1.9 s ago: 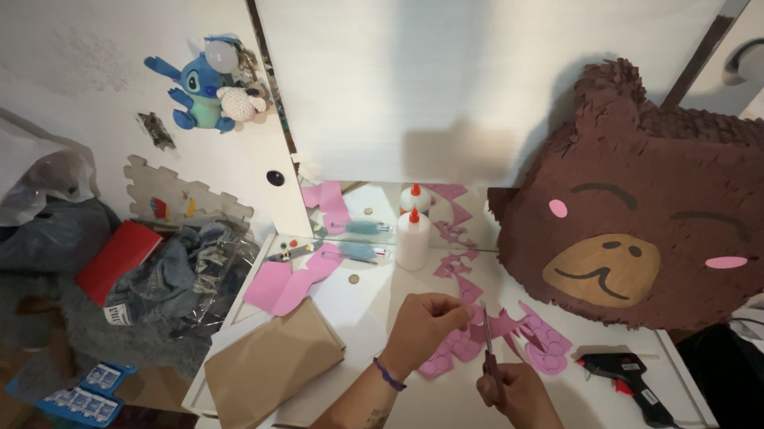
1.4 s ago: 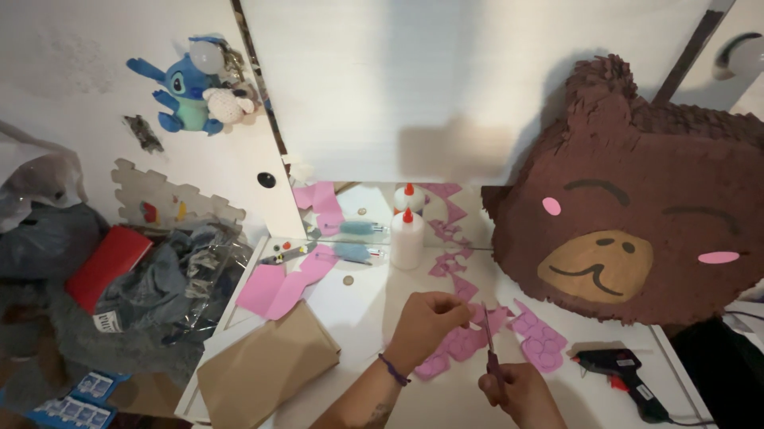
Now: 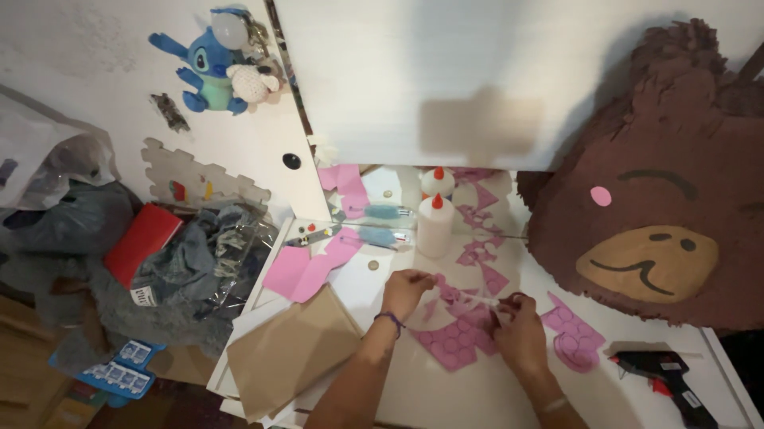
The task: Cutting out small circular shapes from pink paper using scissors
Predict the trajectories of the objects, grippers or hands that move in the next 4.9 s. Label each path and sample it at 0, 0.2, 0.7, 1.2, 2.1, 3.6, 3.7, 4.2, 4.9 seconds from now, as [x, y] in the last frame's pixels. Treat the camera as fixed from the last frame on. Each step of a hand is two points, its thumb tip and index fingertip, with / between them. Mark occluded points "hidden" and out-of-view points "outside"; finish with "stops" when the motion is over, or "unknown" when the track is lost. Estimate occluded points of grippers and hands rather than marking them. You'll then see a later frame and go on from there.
scissors: [489, 303] [499, 311] [538, 349] [485, 268] [498, 290] [554, 311] [555, 308] [583, 314] [509, 357]
jagged pink paper scrap: [466, 304] [472, 301] [521, 299] [480, 252] [481, 252] [481, 252] [481, 252] [481, 252] hidden
pink paper piece with traced circles and thin tab: [575, 337] [575, 337] [575, 337] [575, 337] [575, 337] [574, 340] [572, 339] [571, 351] [486, 300]
large notched pink sheet with traced circles: [454, 343] [454, 343] [454, 343] [454, 343] [454, 343] [505, 383] [503, 381] [478, 391] [478, 391]
small pink paper circle: [438, 281] [440, 282] [450, 294] [447, 295] [450, 296] [442, 293] stops
left hand: [435, 279]/[436, 278] [439, 280]/[437, 284] [446, 289]/[440, 293] [453, 299]/[438, 282] [454, 303]/[455, 289] [487, 366]/[493, 342] [487, 366]/[492, 341] [506, 336]/[494, 304] [470, 311]/[471, 295]
right hand: [499, 321]/[513, 299] [498, 326]/[514, 300] [546, 336]/[552, 294] [502, 272]/[498, 258] [499, 297]/[499, 279] [564, 339]/[582, 316] [580, 338]/[584, 310] [574, 324]/[581, 301] [498, 399]/[498, 379]

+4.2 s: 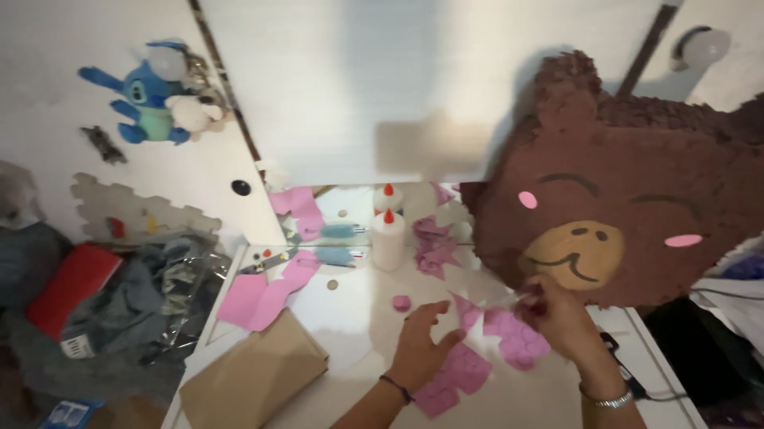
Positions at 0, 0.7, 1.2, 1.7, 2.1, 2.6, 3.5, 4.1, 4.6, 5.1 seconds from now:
scissors: [525, 303] [467, 352] [481, 345] [485, 345] [479, 346] [480, 342] [480, 344] [482, 346] [482, 347] [490, 335]
pink paper piece with traced circles and thin tab: [513, 334] [434, 295] [449, 310] [453, 321] [450, 329] [451, 318] [444, 315] [443, 317] [441, 318] [452, 306]
left hand: [461, 332]/[448, 305] [426, 313]/[425, 298] [429, 311]/[435, 321] [440, 327]/[440, 325] [454, 321]/[447, 327] [453, 318]/[449, 317] [453, 319]/[440, 327] [451, 323]/[433, 331] [447, 323]/[443, 317] [473, 357]/[474, 342]
right hand: [519, 314]/[522, 291] [460, 393]/[459, 376] [464, 374]/[470, 384] [472, 376]/[476, 381] [458, 375]/[466, 376] [465, 374]/[471, 378] [466, 377]/[470, 380] [467, 380]/[472, 380] [469, 377]/[476, 390] [476, 357]/[472, 368]

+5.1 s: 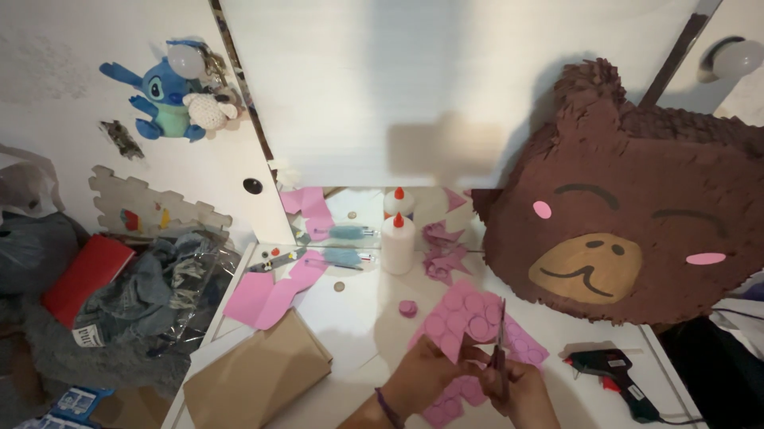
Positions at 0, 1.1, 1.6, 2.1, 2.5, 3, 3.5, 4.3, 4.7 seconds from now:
scissors: [499, 346] [497, 352] [494, 353] [491, 357] [486, 358] stops
pink paper piece with traced circles and thin tab: [463, 317] [454, 309] [453, 308] [454, 305] [458, 297] [462, 300] [468, 300] [479, 300] [493, 299]
left hand: [482, 368]/[483, 353] [466, 319]/[457, 354] [463, 320]/[426, 354] [460, 318]/[446, 344] [456, 311]/[457, 310] [461, 315]/[462, 312] [460, 312]/[460, 314] [461, 307]/[464, 304] [476, 334]/[459, 354]
right hand: [484, 367]/[479, 379] [477, 386]/[481, 388] [483, 391]/[483, 392] [481, 393]/[484, 399] [477, 399]/[483, 406] [479, 393]/[479, 399] [472, 395]/[477, 404] [473, 406]/[486, 417] [478, 406]/[479, 411]

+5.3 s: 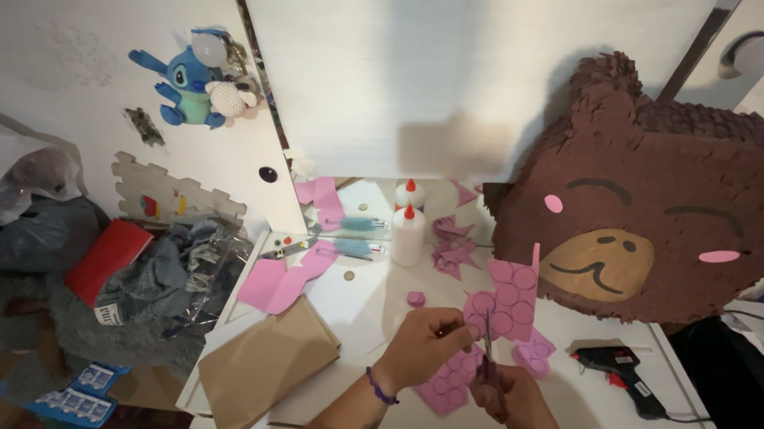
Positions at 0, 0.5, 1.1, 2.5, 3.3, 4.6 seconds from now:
pink paper piece with traced circles and thin tab: [509, 300] [507, 299] [516, 313] [517, 332] [512, 353] [514, 360]
left hand: [476, 329]/[462, 353] [477, 326]/[462, 351] [471, 321]/[466, 343] [466, 325]/[464, 340] [465, 318]/[460, 335] [474, 325]/[464, 350]
right hand: [488, 399]/[484, 396] [477, 388]/[480, 396] [482, 392]/[485, 401] [482, 403]/[482, 398] [486, 410]/[477, 389] [500, 358]/[488, 369]

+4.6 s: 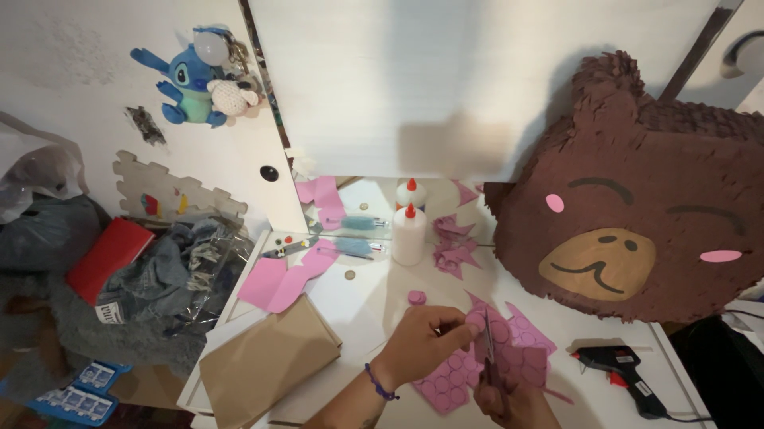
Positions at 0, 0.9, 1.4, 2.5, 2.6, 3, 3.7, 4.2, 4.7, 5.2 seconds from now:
scissors: [491, 355] [492, 354] [492, 355] [493, 359] [493, 359] [493, 357] [503, 363] [490, 365] [498, 354] [548, 338]
pink paper piece with traced circles and thin tab: [516, 360] [506, 364] [499, 360] [500, 362] [500, 361] [498, 362] [480, 368] [480, 368] [494, 360] [485, 292]
small pink paper circle: [475, 322] [483, 322] [479, 322] [484, 324] [484, 323] [482, 323] [421, 302] [418, 296] stops
left hand: [476, 325]/[465, 349] [480, 322]/[467, 344] [469, 323]/[470, 341] [472, 323]/[461, 338] [473, 323]/[462, 338] [470, 322]/[468, 336] [411, 308]/[420, 313] [431, 316]/[424, 324] [479, 356]/[478, 349] [471, 308]/[472, 307]
right hand: [501, 357]/[489, 369] [487, 380]/[486, 373] [497, 357]/[491, 368] [483, 395]/[502, 405] [484, 394]/[502, 407] [480, 387]/[501, 405] [483, 380]/[495, 389] [489, 389]/[506, 356] [499, 372]/[514, 343] [508, 360]/[527, 337]

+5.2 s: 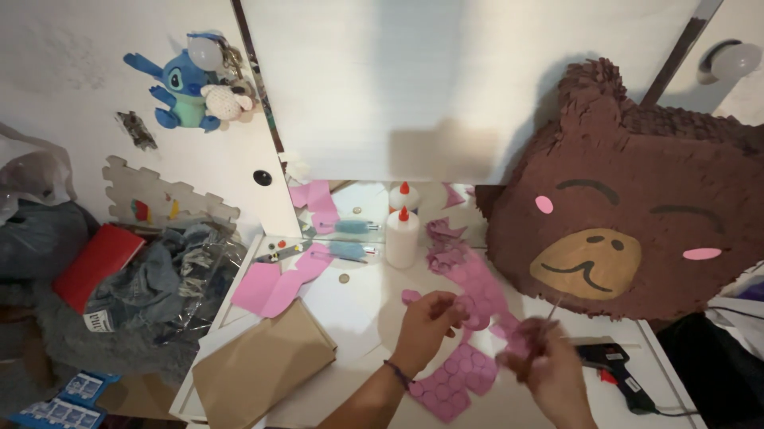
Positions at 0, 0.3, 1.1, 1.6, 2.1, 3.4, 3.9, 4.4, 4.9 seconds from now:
scissors: [537, 334] [485, 369] [489, 338] [490, 338] [490, 339] stops
pink paper piece with traced circles and thin tab: [475, 290] [475, 284] [483, 290] [485, 290] [488, 290] [499, 309] [503, 313] [502, 319] [510, 314]
left hand: [462, 305]/[463, 305] [465, 300]/[463, 301] [476, 317]/[471, 321] [480, 319]/[473, 324] [475, 313]/[474, 318] [469, 308]/[472, 309] [470, 312]/[475, 308] [464, 310]/[473, 310] [473, 315]/[475, 336]
right hand: [499, 356]/[517, 333] [463, 402]/[473, 403] [474, 374]/[479, 382] [482, 376]/[477, 375] [475, 377]/[479, 385] [481, 386]/[482, 393] [483, 390]/[482, 391] [485, 390]/[491, 397] [486, 388]/[490, 391]

